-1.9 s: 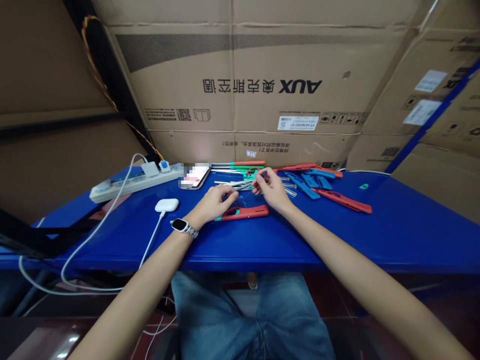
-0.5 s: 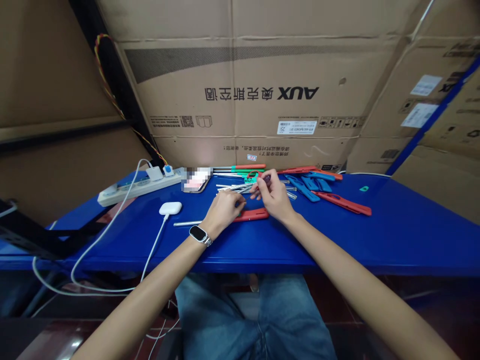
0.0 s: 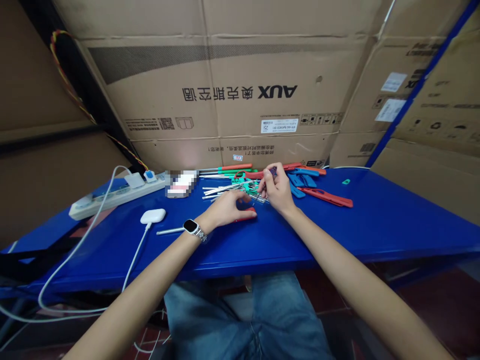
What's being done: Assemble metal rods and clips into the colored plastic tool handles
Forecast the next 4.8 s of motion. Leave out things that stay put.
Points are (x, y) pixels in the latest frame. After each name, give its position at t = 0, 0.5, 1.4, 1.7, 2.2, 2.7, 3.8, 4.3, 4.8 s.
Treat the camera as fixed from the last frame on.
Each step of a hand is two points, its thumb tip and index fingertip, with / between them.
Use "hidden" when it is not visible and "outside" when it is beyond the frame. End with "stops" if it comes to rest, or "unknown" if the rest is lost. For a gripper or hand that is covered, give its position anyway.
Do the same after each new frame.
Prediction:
small screwdriver with clear handle: (261, 186) (256, 191) (251, 191) hidden hidden hidden hidden hidden hidden
left hand: (256, 214)/(251, 204) (255, 218)/(252, 213) (247, 200)/(247, 198) (262, 176)/(254, 176) (258, 176)/(255, 179) (263, 177)/(255, 177) (257, 175)/(261, 175) (259, 177)/(261, 179) (263, 176)/(257, 178)
right hand: (263, 170)/(264, 173) (256, 175)/(258, 178) (247, 182)/(252, 187) (245, 182)/(249, 190) (249, 189)/(247, 190) (244, 188)/(258, 188) (251, 187)/(256, 186) (252, 188)/(252, 185) (245, 189)/(260, 186)

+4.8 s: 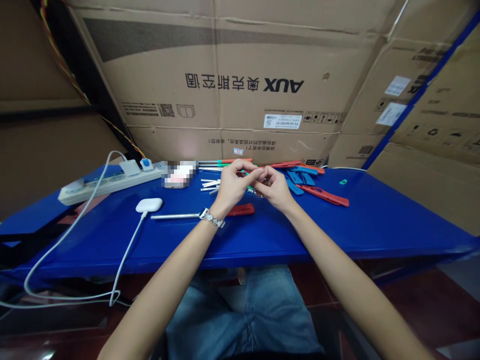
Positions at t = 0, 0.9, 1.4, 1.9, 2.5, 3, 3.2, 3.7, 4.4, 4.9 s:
left hand: (265, 169)/(259, 172) (252, 210)/(248, 205) stops
right hand: (246, 181)/(261, 179) (252, 173)/(252, 171) (251, 169)/(265, 174) (253, 167)/(260, 174) (252, 167)/(254, 174) (257, 167)/(253, 173) (251, 166)/(263, 174) (255, 169)/(258, 176) (253, 167)/(257, 175) (256, 168)/(249, 172)

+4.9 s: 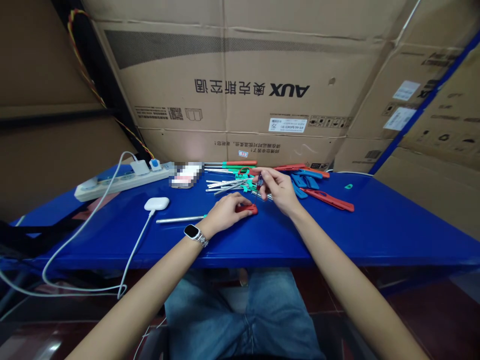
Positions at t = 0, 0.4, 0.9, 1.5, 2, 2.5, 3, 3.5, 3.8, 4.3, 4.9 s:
red plastic handle with metal rod: (231, 213) (231, 213) (232, 213) (231, 214) (231, 214) (233, 213) (233, 213) (240, 190) (262, 165) (255, 166) (245, 172)
small screwdriver with clear handle: (259, 186) (260, 187) (260, 187) (258, 186) (261, 185) (266, 201) (268, 206) (271, 211) stops
left hand: (255, 212)/(253, 207) (256, 211)/(254, 207) (256, 212)/(253, 206) (255, 212)/(253, 206) (255, 211)/(253, 206) (251, 217)/(250, 205) (238, 208)/(240, 210) (213, 187)/(218, 185) (239, 174)/(242, 176) (256, 178)/(256, 178) (256, 182)/(256, 182)
right hand: (262, 170)/(255, 174) (254, 171)/(268, 176) (259, 173)/(259, 178) (256, 175)/(255, 178) (254, 179)/(263, 180) (257, 201)/(258, 201) (240, 216)/(240, 209) (258, 199)/(255, 191) (278, 171)/(273, 166) (273, 170)/(268, 167) (260, 170)/(257, 168)

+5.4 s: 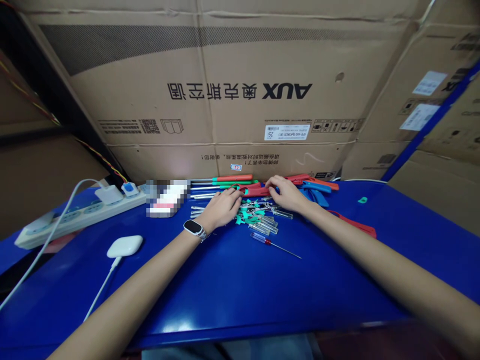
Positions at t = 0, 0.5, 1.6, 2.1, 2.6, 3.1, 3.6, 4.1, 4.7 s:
blue plastic handle shell: hidden hidden (296, 201) (292, 197) (281, 213) (234, 243) (242, 264) (239, 268) (236, 262)
blue plastic handle shell: hidden hidden (298, 195) (293, 194) (286, 206) (239, 239) (249, 238) (234, 245) (222, 228)
left hand: (241, 199)/(244, 197) (227, 216)/(231, 217) (282, 202)/(280, 202) (278, 210)/(277, 211) (264, 220)/(265, 200) (229, 255)/(225, 223) (233, 264)/(227, 244) (238, 263)/(236, 234) (207, 236)/(209, 222)
right hand: (269, 189)/(264, 189) (260, 215)/(261, 216) (297, 200)/(301, 200) (286, 200)/(296, 197) (283, 217)/(285, 222) (244, 241)/(255, 244) (253, 224)/(259, 239) (239, 236)/(243, 246) (246, 268)/(245, 253)

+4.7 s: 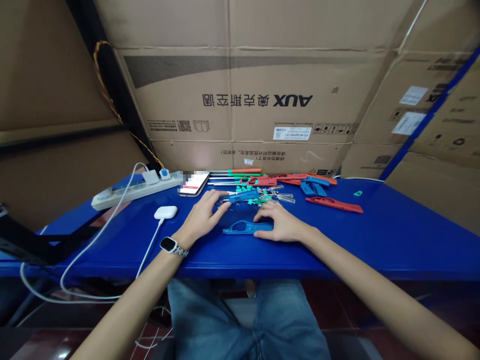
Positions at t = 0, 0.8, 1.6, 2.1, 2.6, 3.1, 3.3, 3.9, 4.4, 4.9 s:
blue plastic handle shell: (240, 198) (256, 180) (254, 184) (256, 186) (256, 186) hidden hidden hidden hidden hidden
metal rod with green clip and wires: hidden hidden (233, 192) (240, 182) (241, 172) (243, 175) (243, 176) (241, 172) (241, 174) (244, 177)
left hand: (229, 202)/(229, 196) (245, 228)/(245, 221) (240, 193)/(239, 193) (242, 185)/(242, 186) (242, 175)/(244, 174) (246, 178)/(248, 176) (247, 180)/(247, 179) (246, 174)/(247, 172) (245, 175)/(246, 174) (248, 178)/(249, 176)
right hand: (256, 231)/(255, 222) (264, 182)/(268, 186) (266, 181)/(263, 183) (271, 190)/(269, 190) (270, 187)/(267, 187) (269, 183)/(265, 184) (267, 186)/(264, 182) (260, 193)/(259, 185) (264, 189)/(261, 190) (263, 188)/(262, 184)

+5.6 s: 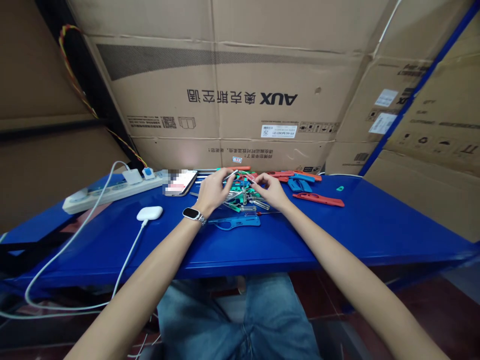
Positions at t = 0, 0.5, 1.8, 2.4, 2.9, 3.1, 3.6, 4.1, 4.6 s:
metal rod with green clip and wires: (231, 175) (229, 175) (233, 179) (226, 169) (229, 167) (235, 169) (229, 176) (227, 193) (226, 210)
left hand: (234, 176)/(234, 175) (233, 176)/(233, 176) (240, 180)/(241, 181) (228, 172)/(231, 174) (233, 170)/(237, 169) (240, 170)/(244, 170) (233, 177)/(238, 177) (229, 192)/(232, 193) (230, 220)/(231, 216)
right hand: (251, 184)/(255, 185) (257, 176)/(259, 178) (254, 177)/(254, 178) (257, 190)/(253, 190) (253, 190)/(252, 177) (241, 193)/(240, 188) (247, 187)/(253, 183) (244, 200)/(246, 202) (234, 221)/(239, 222)

